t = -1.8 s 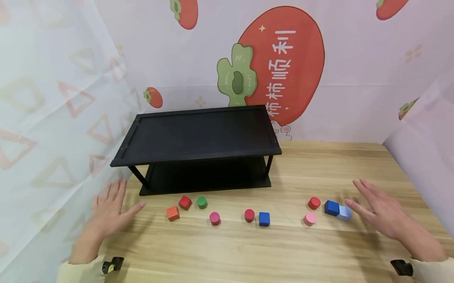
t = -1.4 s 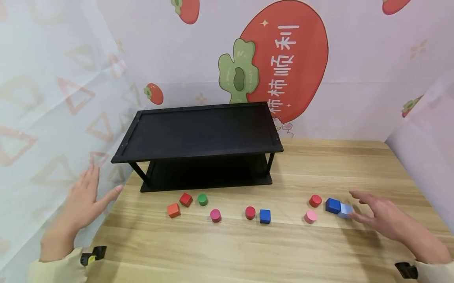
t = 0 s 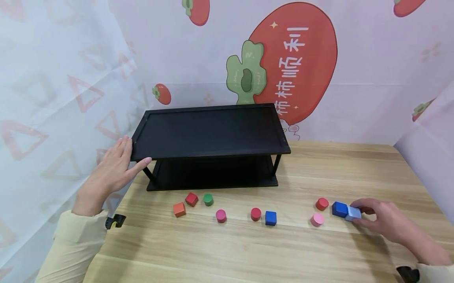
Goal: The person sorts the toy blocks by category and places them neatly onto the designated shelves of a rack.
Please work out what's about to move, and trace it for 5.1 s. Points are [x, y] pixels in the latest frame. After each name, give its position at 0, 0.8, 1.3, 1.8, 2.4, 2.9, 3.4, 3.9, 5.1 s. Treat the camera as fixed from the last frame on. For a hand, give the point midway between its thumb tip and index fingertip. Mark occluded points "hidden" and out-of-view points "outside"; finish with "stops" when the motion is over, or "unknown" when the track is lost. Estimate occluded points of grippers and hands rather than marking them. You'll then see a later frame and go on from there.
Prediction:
light blue cube: [353, 214] [344, 177] [314, 141] [280, 135] [271, 139] stops
dark blue cube: [340, 209] [340, 209] [340, 209] [340, 209] [340, 209] [340, 209] [340, 209] [340, 209] [338, 199]
right hand: [354, 217] [347, 180] [315, 144] [283, 135] [273, 139] [291, 142] [331, 176] [343, 202] [342, 204]

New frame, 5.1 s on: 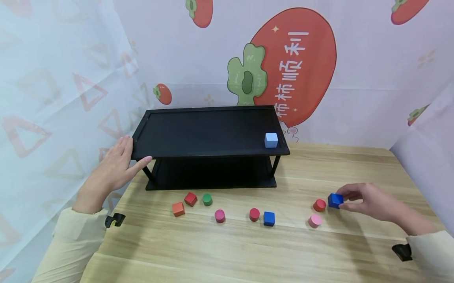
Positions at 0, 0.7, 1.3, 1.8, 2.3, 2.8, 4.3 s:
dark blue cube: [336, 200] [307, 159] [265, 135] [249, 137] [246, 141] stops
right hand: [339, 205] [312, 162] [270, 135] [252, 135] [249, 139] [254, 138] [270, 220]

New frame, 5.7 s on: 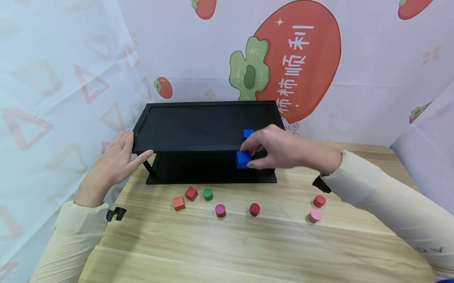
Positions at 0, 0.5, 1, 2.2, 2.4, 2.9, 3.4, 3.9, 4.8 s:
dark blue cube: [243, 160] [228, 135] [223, 137] stops
red cube: [191, 193] [191, 193] [191, 193] [191, 193] [191, 193] [191, 193] [191, 193] [189, 193] [187, 137]
right hand: [245, 161] [229, 134] [224, 135] [209, 157] [202, 174] [192, 192] [190, 195] [189, 197] [189, 141]

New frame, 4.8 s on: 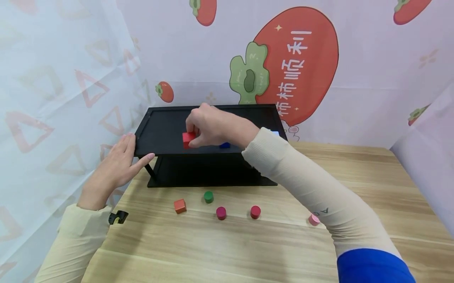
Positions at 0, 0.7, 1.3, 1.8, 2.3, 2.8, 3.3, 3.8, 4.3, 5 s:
red cube: [189, 140] [201, 141] stops
orange cube: [180, 206] [180, 206] [180, 206] [180, 206] [180, 206] [181, 206] [180, 205] [174, 187] [168, 148] [170, 139]
right hand: [190, 144] [202, 142] [199, 141] [178, 156] [175, 195] [184, 208] [182, 207] [177, 189] [171, 149] [173, 141]

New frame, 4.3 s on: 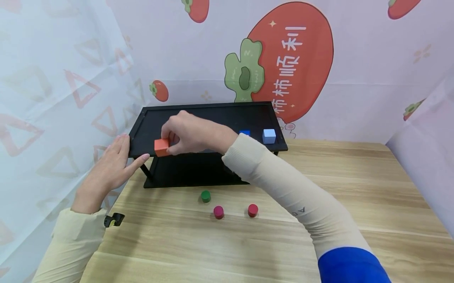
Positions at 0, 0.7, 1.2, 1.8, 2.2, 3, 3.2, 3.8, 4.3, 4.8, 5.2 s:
orange cube: [162, 148] [165, 139] stops
red cylinder: [253, 210] [253, 210] [253, 210] [253, 210] [253, 210] [253, 210] [253, 210] [252, 209] [256, 192] [255, 171] [254, 170]
right hand: [165, 149] [168, 140] [167, 143] [184, 136] [234, 160] [255, 208] [254, 210] [252, 212] [257, 194] [256, 173] [255, 171]

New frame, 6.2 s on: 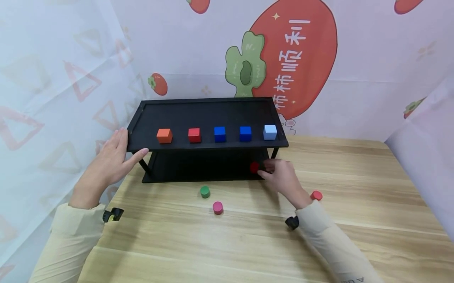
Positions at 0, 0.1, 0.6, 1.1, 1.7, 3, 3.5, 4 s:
red cylinder: [316, 196] [316, 196] [316, 196] [316, 196] [317, 195] [258, 189] [241, 173] [237, 168]
right hand: [262, 168] [267, 169] [300, 179] [319, 194] [318, 197] [258, 190] [240, 174] [236, 169]

